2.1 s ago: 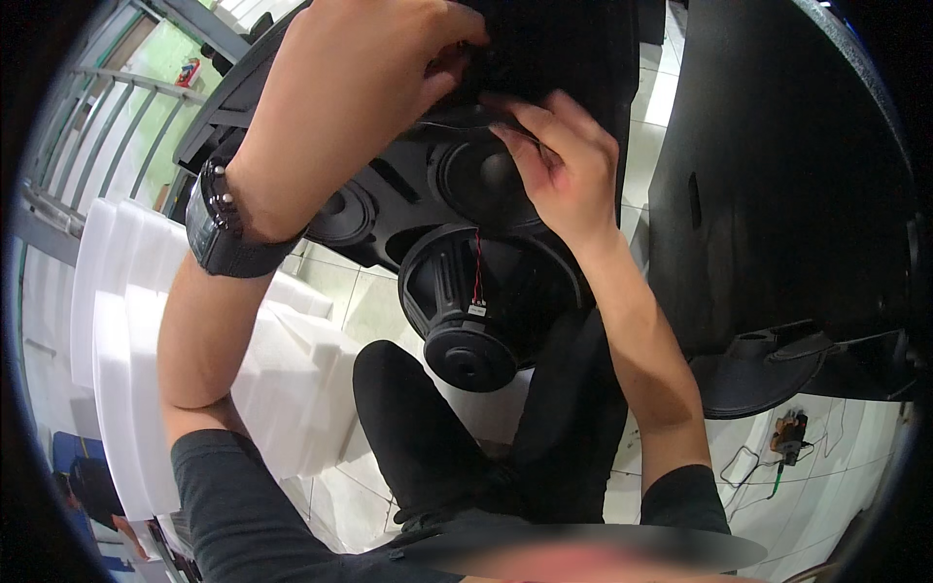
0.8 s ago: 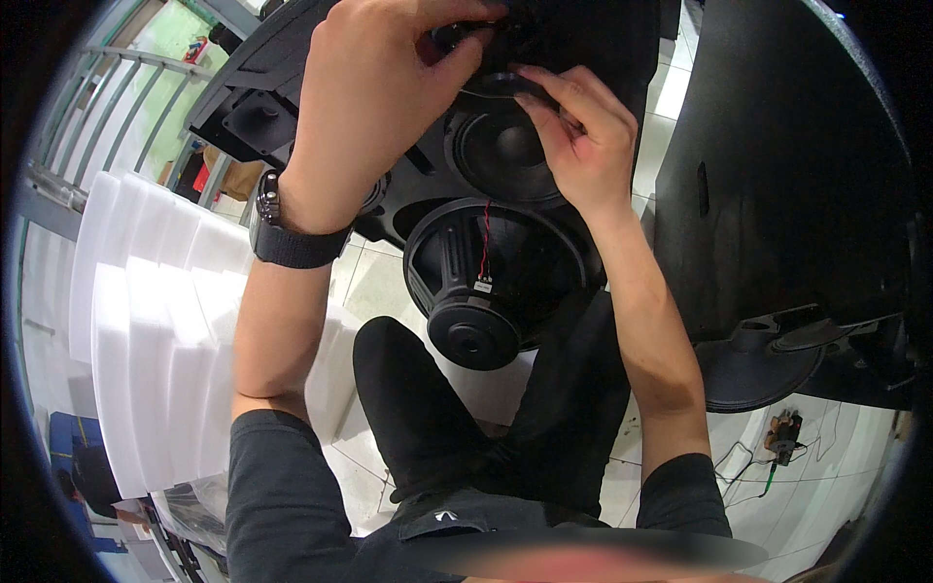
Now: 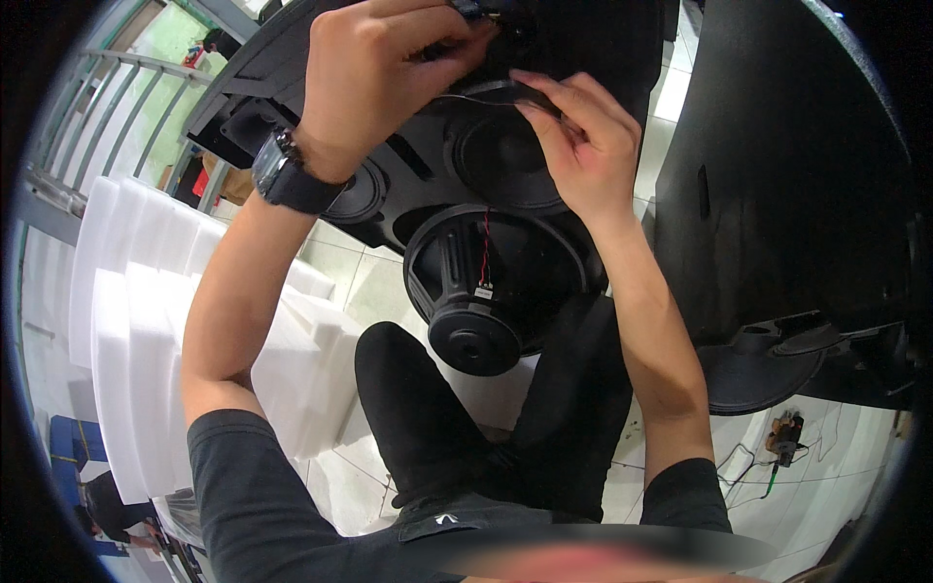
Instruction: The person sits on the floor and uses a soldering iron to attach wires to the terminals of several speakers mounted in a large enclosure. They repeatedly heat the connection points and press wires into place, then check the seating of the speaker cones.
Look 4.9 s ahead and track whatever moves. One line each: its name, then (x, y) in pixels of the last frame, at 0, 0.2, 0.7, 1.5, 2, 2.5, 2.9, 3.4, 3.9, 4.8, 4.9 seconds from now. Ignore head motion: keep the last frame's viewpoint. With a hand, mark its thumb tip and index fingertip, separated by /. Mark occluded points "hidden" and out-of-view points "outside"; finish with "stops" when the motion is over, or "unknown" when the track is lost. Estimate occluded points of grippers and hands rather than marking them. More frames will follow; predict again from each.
piece of solder wire: (493, 102) (493, 104) (497, 95) (499, 98) (523, 88) (554, 112) (545, 137) (549, 164) (571, 168) (532, 319) (553, 355)
black horn tweeter: (496, 44) (490, 45) (494, 48) (502, 46) (511, 46) (476, 48) (482, 48) (478, 50) (485, 52) (473, 53) (473, 53)
left hand: (468, 44)/(453, 32) (461, 48)/(457, 30) (478, 27)/(459, 31) (485, 21)/(450, 22) (491, 16)/(458, 25) (432, 114)/(457, 78) (460, 112)/(464, 79) (466, 110)/(465, 77) (478, 105)/(478, 72) (542, 345)/(545, 269) (541, 346)/(550, 283)
right hand: (527, 107)/(514, 76) (528, 106)/(513, 77) (527, 109)/(517, 80) (526, 108)/(520, 83) (530, 105)/(526, 77) (531, 101)/(512, 70) (534, 104)/(512, 76) (538, 111)/(515, 79) (538, 115)/(514, 78) (527, 356)/(556, 312) (517, 368)/(554, 321)

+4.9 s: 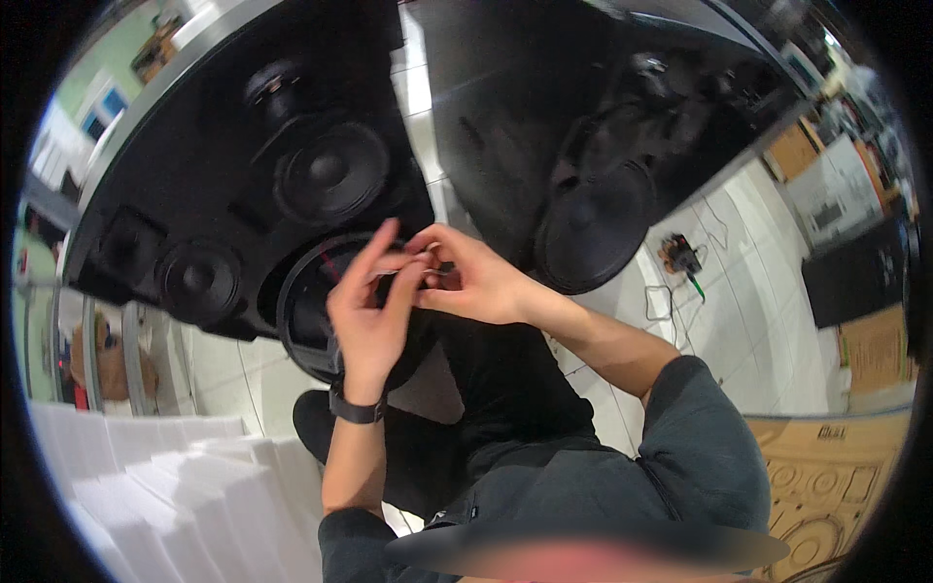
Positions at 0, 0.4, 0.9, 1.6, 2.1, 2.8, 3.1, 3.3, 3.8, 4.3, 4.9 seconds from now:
piece of solder wire: (427, 270) (434, 296) (414, 295) hidden hidden hidden hidden hidden hidden hidden hidden
soldering stand with spool and power strip: (678, 255) (678, 255) (678, 255) (678, 255) (678, 255) (675, 262) (675, 262) (674, 263) (653, 285) (621, 307) (623, 307)
left hand: (414, 265)/(391, 220) (395, 295)/(393, 276) (384, 280)/(381, 262) (311, 451)/(308, 451) (293, 543)/(293, 555) outside outside outside (365, 580)/outside (359, 561)/(356, 570) (281, 478)/(276, 468)
right hand: (411, 299)/(412, 253) (464, 301)/(458, 285) (495, 295)/(507, 273) (623, 335)/(636, 328) (661, 288)/(657, 289) (656, 282)/(653, 278) (650, 287)/(649, 284) (650, 286)/(648, 284) (628, 296)/(624, 298) (595, 324)/(591, 328) (635, 340)/(651, 327)

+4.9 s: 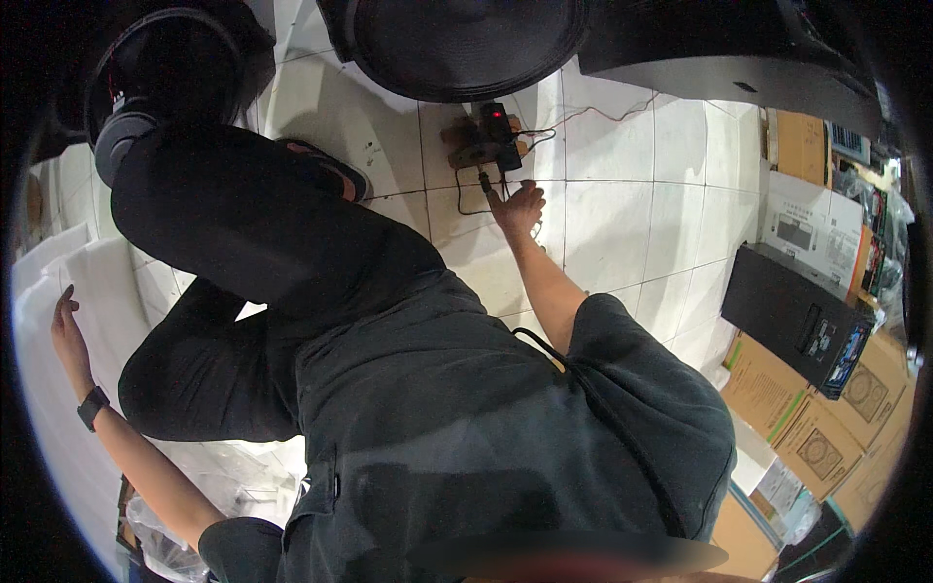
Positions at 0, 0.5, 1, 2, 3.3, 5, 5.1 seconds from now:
green-handled soldering iron: (485, 182) (489, 188) (515, 220) hidden hidden hidden hidden
right hand: (491, 189)/(520, 183) (487, 205)/(493, 205) (516, 241)/(517, 235) (161, 151)/(174, 93) unknown

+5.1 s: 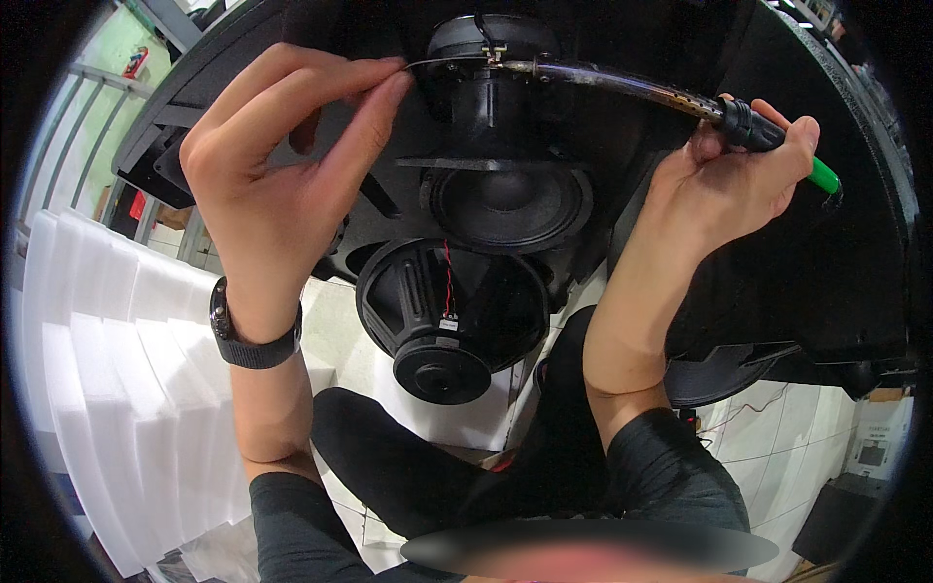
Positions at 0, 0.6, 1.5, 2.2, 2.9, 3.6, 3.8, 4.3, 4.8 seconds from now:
piece of solder wire: (426, 61) (420, 52) (434, 61) (433, 59) (435, 56) (435, 50) (442, 59) (445, 55) (450, 55)
left hand: (381, 91)/(384, 68) (355, 95)/(375, 65) (368, 88)/(383, 70) (366, 85)/(381, 66) (367, 81)/(382, 63) (361, 78)/(378, 55) (367, 83)/(386, 60) stops
right hand: (818, 139)/(751, 107) (819, 151)/(745, 113) (819, 155)/(746, 117) (815, 149)/(747, 116) (817, 147)/(753, 120) (822, 153)/(755, 119) (825, 159)/(754, 119) (837, 165)/(754, 121) (830, 163)/(744, 119)

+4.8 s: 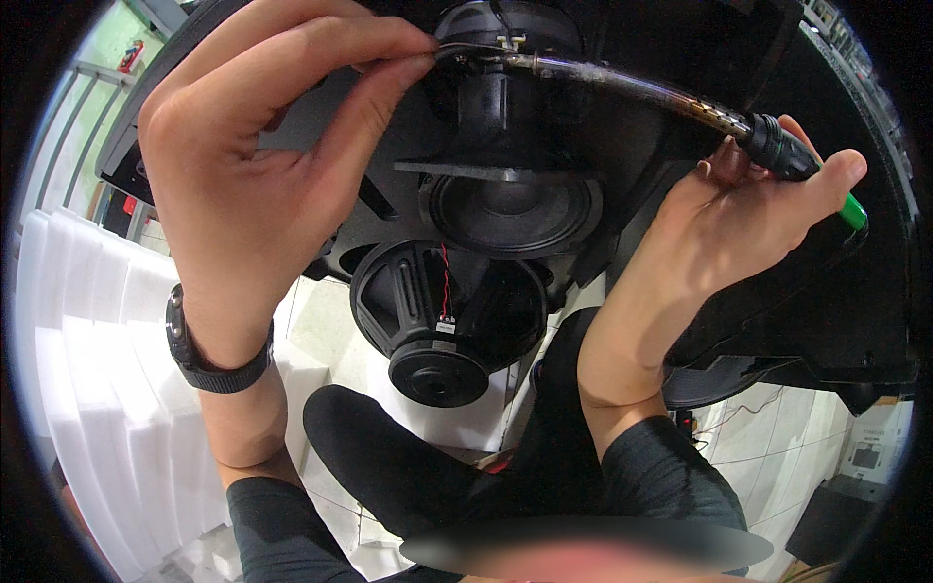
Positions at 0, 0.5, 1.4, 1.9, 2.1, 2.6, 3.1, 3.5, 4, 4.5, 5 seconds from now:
piece of solder wire: (456, 45) (457, 36) (460, 43) (463, 45) (465, 43) (468, 45) (469, 41) (390, 43) (262, 264) (339, 357) (343, 347)
left hand: (367, 76)/(394, 49) (375, 65)/(400, 32) (377, 74)/(405, 49) (381, 71)/(408, 42) (380, 69)/(409, 44) (378, 76)/(409, 47) (382, 67)/(414, 37) (326, 85)/(343, 42) (245, 316)/(246, 286) (334, 379)/(337, 366) (338, 363)/(341, 348)
right hand: (854, 186)/(766, 130) (854, 183)/(763, 137) (858, 190)/(761, 136) (854, 186)/(765, 139) (856, 187)/(765, 137) (854, 188)/(762, 142) (856, 190)/(765, 144) (849, 189)/(767, 144) (846, 176)/(782, 151) (827, 159)/(766, 145) (825, 161)/(762, 155)

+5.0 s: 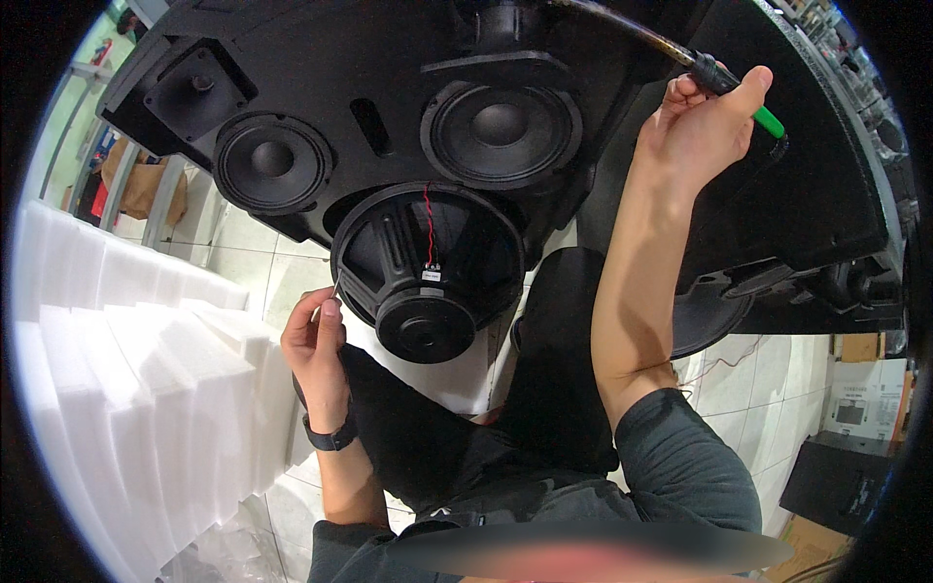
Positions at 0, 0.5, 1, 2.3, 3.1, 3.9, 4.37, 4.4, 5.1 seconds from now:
piece of solder wire: (337, 287) (346, 294) (346, 257) (420, 53) stops
left hand: (332, 304)/(334, 290) (342, 312)/(346, 301) (338, 276)/(341, 264) (449, 73)/(429, 55) stops
right hand: (767, 82)/(714, 80) (769, 94)/(717, 75) (758, 103)/(719, 71) (751, 88)/(710, 66) stops

